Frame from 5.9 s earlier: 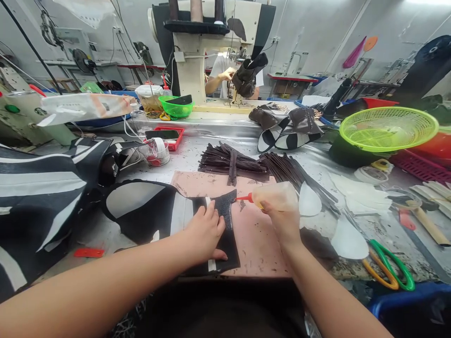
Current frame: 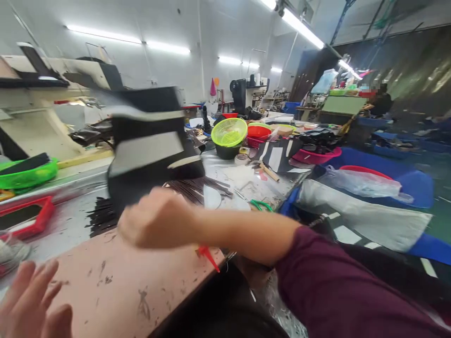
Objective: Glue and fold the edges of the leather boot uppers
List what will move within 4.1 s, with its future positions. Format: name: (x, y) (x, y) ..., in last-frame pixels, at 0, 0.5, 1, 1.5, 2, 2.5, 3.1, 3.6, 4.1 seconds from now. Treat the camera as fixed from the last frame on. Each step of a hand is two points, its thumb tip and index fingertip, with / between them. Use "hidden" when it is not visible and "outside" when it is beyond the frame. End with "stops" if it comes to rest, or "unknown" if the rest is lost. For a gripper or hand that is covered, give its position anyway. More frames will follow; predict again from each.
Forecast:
glue squeeze bottle with red nozzle: (201, 250) (201, 250) (201, 250) (201, 250) (201, 250) (201, 250) (198, 245) (186, 228) (173, 209)
black leather boot upper with white strips: (149, 150) (82, 256) (109, 275) (110, 275) (114, 274) (115, 271) (94, 320) (107, 317) (112, 311)
white half-round toe reinforcement: (212, 197) (212, 203) (212, 198) (137, 325) (139, 326) (145, 323) outside outside outside
right hand: (137, 220)/(142, 228) (205, 194)/(206, 189) (207, 199)/(211, 200) (147, 308)/(155, 309) (148, 313)/(159, 316) (145, 322)/(139, 303) (188, 242)/(199, 221) unknown

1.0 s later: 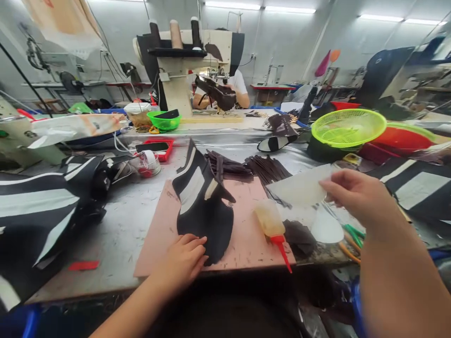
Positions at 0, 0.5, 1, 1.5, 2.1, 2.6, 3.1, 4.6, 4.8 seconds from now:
glue squeeze bottle with red nozzle: (271, 222) (271, 222) (271, 222) (271, 222) (271, 222) (269, 201) (267, 179) (241, 178) (243, 185)
black leather boot upper with white strips: (203, 202) (206, 203) (207, 203) (206, 202) (194, 223) (195, 226) (197, 224) (200, 220) (200, 220)
white half-round toe reinforcement: (302, 188) (212, 245) (211, 245) (214, 247) (184, 278) (181, 263) (185, 261) (189, 254) (190, 254)
left hand: (204, 255)/(207, 253) (193, 244)/(192, 250) (193, 243)/(194, 240) (198, 255)/(212, 242) (190, 252)/(191, 252) (201, 252)/(209, 212) (213, 228)/(211, 206) (214, 234)/(211, 200) (216, 232)/(212, 199)
right hand: (312, 186)/(315, 190) (225, 240)/(228, 244) (223, 243)/(229, 251) (220, 247)/(216, 232) (266, 214)/(277, 202) unknown

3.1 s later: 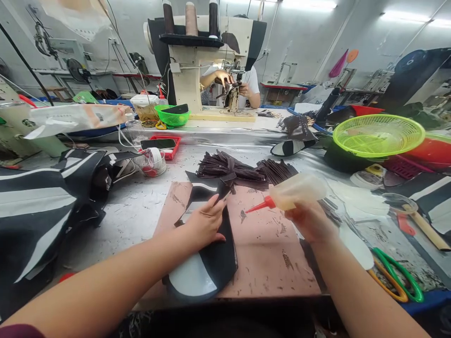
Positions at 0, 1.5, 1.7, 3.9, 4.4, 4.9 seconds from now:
glue squeeze bottle with red nozzle: (295, 192) (260, 187) (263, 195) (379, 260) (366, 253) (304, 223)
black leather boot upper with white strips: (206, 235) (209, 230) (210, 230) (187, 254) (177, 245) (170, 235)
white half-round toe reinforcement: (191, 276) (197, 267) (197, 267) (136, 217) (162, 185) (136, 196)
left hand: (224, 240)/(222, 215) (226, 249)/(221, 206) (228, 246)/(223, 206) (158, 275)/(196, 235) (219, 275)/(230, 252) (227, 239)/(226, 223)
right hand: (291, 199)/(288, 189) (250, 191)/(254, 187) (254, 200)/(259, 193) (404, 274)/(362, 243) (378, 259)/(349, 232) unknown

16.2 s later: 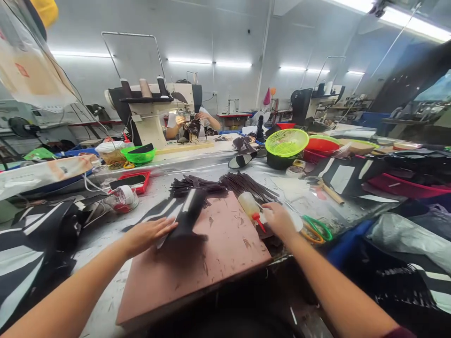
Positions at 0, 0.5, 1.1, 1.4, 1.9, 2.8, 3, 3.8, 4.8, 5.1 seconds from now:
glue squeeze bottle with red nozzle: (249, 206) (249, 206) (249, 206) (249, 206) (249, 206) (249, 206) (249, 206) (249, 206) (270, 199) (277, 197)
black leather boot upper with white strips: (180, 218) (185, 234) (196, 241) (193, 223) (192, 227) (193, 226) (195, 226) (196, 226) (201, 235) (195, 243)
white half-round toe reinforcement: (291, 219) (291, 219) (266, 212) (196, 252) (195, 263) (202, 255) (203, 258) (204, 270) (187, 271) (184, 286)
left hand: (156, 228)/(176, 227) (189, 249)/(195, 240) (214, 294)/(216, 263) (194, 274)/(206, 260) (186, 256)/(185, 268) (201, 276)/(201, 261) (190, 260)/(193, 258) (195, 277)/(204, 263) (205, 243)/(216, 229) (196, 247)/(207, 239)
right hand: (265, 216)/(261, 210) (293, 224)/(294, 218) (277, 206)/(280, 203) (208, 247)/(208, 244) (210, 255)/(217, 261) (209, 252)/(210, 254) (211, 259)/(212, 256) (213, 271)/(202, 260) unknown

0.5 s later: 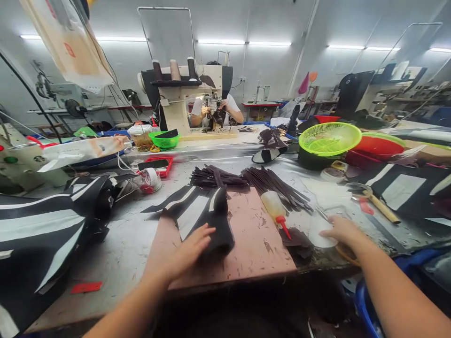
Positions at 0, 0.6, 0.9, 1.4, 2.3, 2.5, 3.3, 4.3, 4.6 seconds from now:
glue squeeze bottle with red nozzle: (274, 206) (274, 206) (274, 206) (274, 206) (274, 206) (274, 206) (274, 206) (300, 199) (309, 197)
black leather boot upper with white strips: (203, 221) (213, 229) (212, 211) (211, 215) (212, 214) (214, 214) (214, 215) (218, 224) (212, 231)
white half-round toe reinforcement: (321, 232) (308, 215) (218, 242) (216, 253) (223, 247) (223, 249) (221, 260) (202, 257) (199, 271)
left hand: (206, 237)/(213, 228) (228, 284)/(232, 255) (209, 261)/(222, 250) (203, 242)/(201, 254) (217, 265)/(217, 250) (207, 247)/(210, 245) (210, 263)/(219, 252) (222, 232)/(234, 220) (213, 236)/(224, 229)
right hand: (322, 230)/(324, 224) (316, 211)/(320, 207) (228, 240)/(227, 236) (227, 247)/(235, 255) (227, 244)/(227, 245) (228, 252)/(229, 247) (229, 262)/(217, 249) unknown

